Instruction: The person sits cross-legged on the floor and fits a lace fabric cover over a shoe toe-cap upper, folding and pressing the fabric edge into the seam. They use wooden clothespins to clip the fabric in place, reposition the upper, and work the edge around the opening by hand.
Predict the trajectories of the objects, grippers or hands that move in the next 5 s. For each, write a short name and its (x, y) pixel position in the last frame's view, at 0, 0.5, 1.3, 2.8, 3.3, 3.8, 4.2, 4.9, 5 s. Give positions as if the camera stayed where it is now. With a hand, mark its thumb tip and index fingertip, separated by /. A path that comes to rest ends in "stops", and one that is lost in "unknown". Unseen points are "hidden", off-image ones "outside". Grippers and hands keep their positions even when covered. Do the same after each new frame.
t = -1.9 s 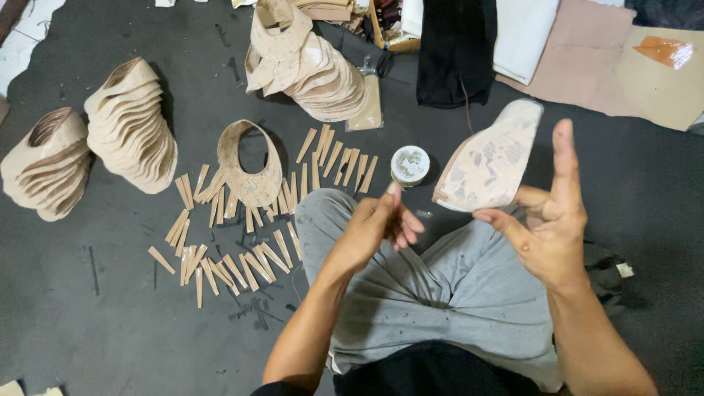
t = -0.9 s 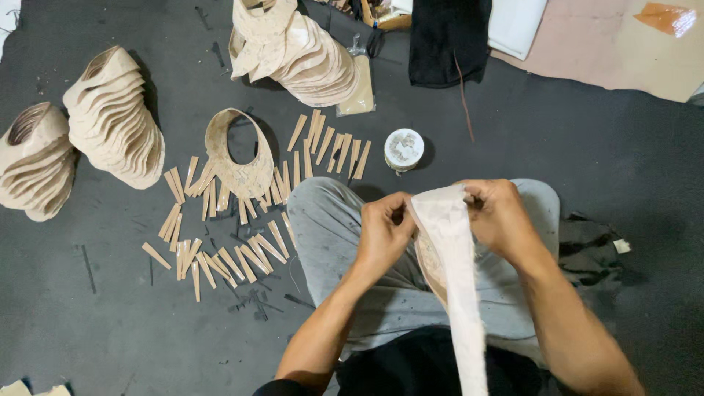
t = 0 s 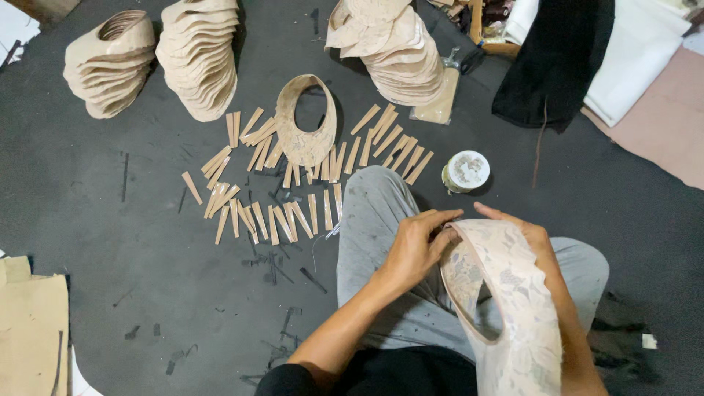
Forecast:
beige lace shoe upper: (508, 297) (540, 289) (600, 319) (540, 347) (540, 347) (499, 335) (563, 338) (562, 242) (569, 234)
beige lace shoe upper: (305, 122) (310, 120) (309, 103) (661, 251) (592, 236) (558, 175) (490, 192) (472, 206) (481, 212)
left hand: (456, 234)/(460, 210) (318, 95)/(293, 69) (276, 36)/(273, 30) (490, 244)/(496, 200) (476, 223)/(491, 234) (456, 194)/(472, 198) (442, 186)/(462, 188) (427, 186)/(438, 200) (432, 192)/(445, 206)
right hand: (484, 244)/(479, 206) (545, 269)/(544, 242) (569, 306)/(579, 283) (614, 287)/(632, 262) (600, 277)/(624, 259) outside/(545, 375) (630, 380)/(615, 370) (581, 267)/(601, 225) (578, 259)/(603, 220)

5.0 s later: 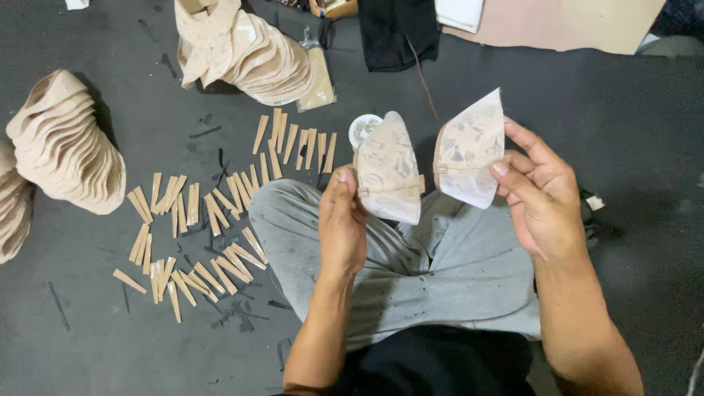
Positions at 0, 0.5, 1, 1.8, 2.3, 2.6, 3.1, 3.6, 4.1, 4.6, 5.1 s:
beige lace shoe upper: (471, 152) (448, 143) (448, 99) (454, 101) (454, 107) (450, 108) (447, 107) (447, 107) (442, 99) stops
beige lace shoe upper: (389, 172) (424, 159) (446, 103) (454, 95) (454, 102) (450, 103) (447, 102) (446, 102) (441, 94) stops
beige lace shoe upper: (207, 38) (207, 38) (207, 38) (207, 38) (206, 26) (211, 29) (215, 30) (256, 83) (319, 165) (303, 276) (268, 295)
left hand: (343, 175)/(362, 182) (388, 174)/(401, 151) (379, 181)/(372, 156) (305, 219)/(286, 199) (220, 22)/outside (226, 10)/outside (255, 36)/(236, 8) unknown
right hand: (493, 169)/(498, 123) (467, 166)/(454, 137) (456, 136)/(461, 107) (472, 145)/(467, 122) (478, 139)/(472, 121) (473, 142)/(470, 124) (471, 144)/(466, 124) (471, 139)/(468, 121) (435, 152)/(430, 122) (366, 210)/(356, 165) (352, 161)/(346, 155)

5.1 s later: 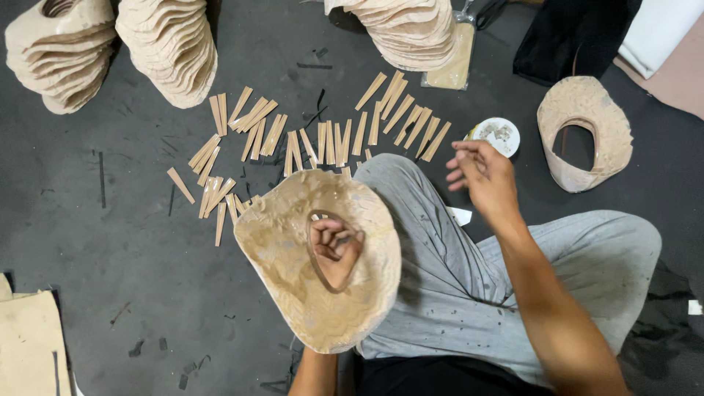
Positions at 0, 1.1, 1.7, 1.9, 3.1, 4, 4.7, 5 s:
beige lace shoe upper: (321, 255) (437, 228) (529, 277) (508, 268) (559, 178) (520, 223) (518, 219) (534, 206)
tan tapered strip: (437, 141) (461, 155) (484, 263) (495, 258) (605, 209) (577, 267) (568, 254) (574, 239)
left hand: (359, 239)/(340, 227) (336, 213)/(342, 200) (409, 250)/(445, 193) (420, 233)/(441, 184) (487, 225)/(477, 187) (493, 236)/(498, 206) (497, 234)/(505, 207) (511, 218)/(518, 191)
right hand: (453, 156)/(446, 146) (469, 178)/(455, 168) (505, 258)/(498, 241) (535, 230)/(527, 220) (604, 210)/(594, 200) (562, 268)/(561, 249) (559, 252)/(570, 221) (571, 237)/(584, 204)

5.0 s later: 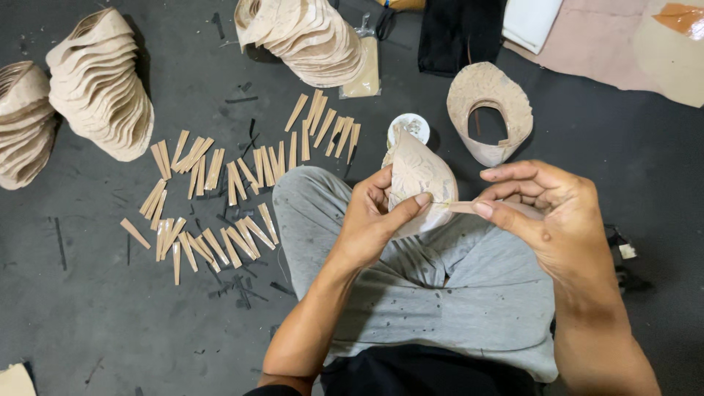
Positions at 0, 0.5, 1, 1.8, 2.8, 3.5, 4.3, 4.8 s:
beige lace shoe upper: (420, 185) (422, 187) (423, 188) (422, 190) (421, 198) (418, 201) (415, 196) (416, 204)
tan tapered strip: (475, 208) (473, 208) (473, 210) (473, 213) (472, 217) (472, 219) (472, 224) (470, 226)
left hand: (425, 201)/(428, 176) (426, 203)/(428, 178) (426, 205)/(430, 181) (437, 218)/(433, 183) (436, 219)/(431, 184) (435, 219)/(429, 186) (438, 229)/(426, 188) (435, 233)/(426, 189)
right hand: (480, 207)/(485, 175) (476, 208)/(481, 174) (476, 210)/(481, 176) (474, 211)/(479, 179) (476, 215)/(480, 181) (470, 217)/(473, 183) (471, 223)/(475, 187) (470, 225)/(473, 186)

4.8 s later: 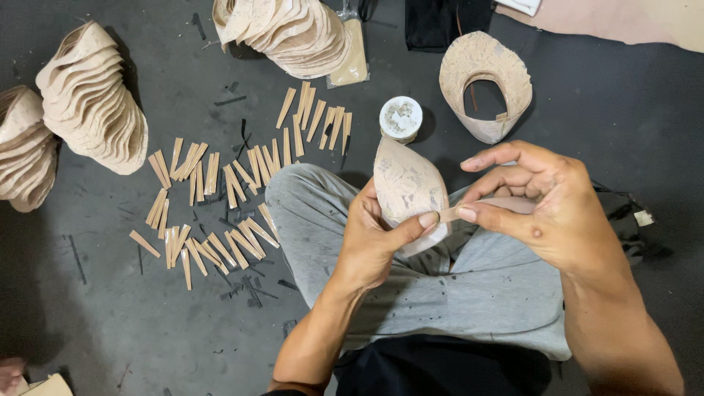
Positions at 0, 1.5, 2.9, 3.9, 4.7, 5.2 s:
beige lace shoe upper: (410, 192) (393, 182) (443, 148) (543, 118) (467, 265) (477, 289)
tan tapered strip: (468, 211) (446, 205) hidden (458, 177) (440, 200) (448, 227)
left hand: (433, 222)/(420, 176) (434, 212)/(425, 193) (480, 193)/(464, 159) (410, 203)/(401, 147) (412, 211)/(420, 213) (416, 224)/(417, 198)
right hand: (468, 210)/(468, 169) (451, 207)/(491, 133) (515, 176)/(520, 170) (566, 157)/(567, 110) (508, 228)/(504, 169) (452, 254)/(460, 218)

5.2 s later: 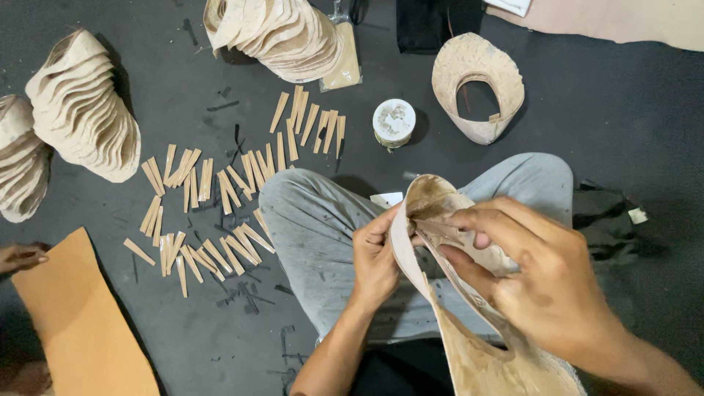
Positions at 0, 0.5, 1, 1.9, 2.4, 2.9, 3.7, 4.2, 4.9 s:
beige lace shoe upper: (473, 291) (470, 299) (461, 303) (467, 301) (467, 299) (466, 296) (469, 297) (463, 292) (480, 304)
tan tapered strip: (442, 231) (436, 241) (434, 260) (438, 218) (436, 217) (438, 215) (442, 214) (432, 217) (448, 211)
left hand: (412, 227)/(412, 200) (415, 232)/(414, 206) (428, 239)/(424, 208) (408, 226)/(411, 205) (403, 225)/(405, 205) (412, 226)/(400, 202) (416, 225)/(407, 206) (404, 213)/(405, 197) (421, 207)/(422, 193)
right hand: (447, 258)/(455, 222) (450, 254)/(459, 235) (449, 296)/(442, 275) (441, 229)/(452, 212) (435, 230)/(441, 212) (430, 222)/(434, 207) (432, 220)/(435, 205) (422, 225)/(423, 193) (438, 219)/(441, 202)

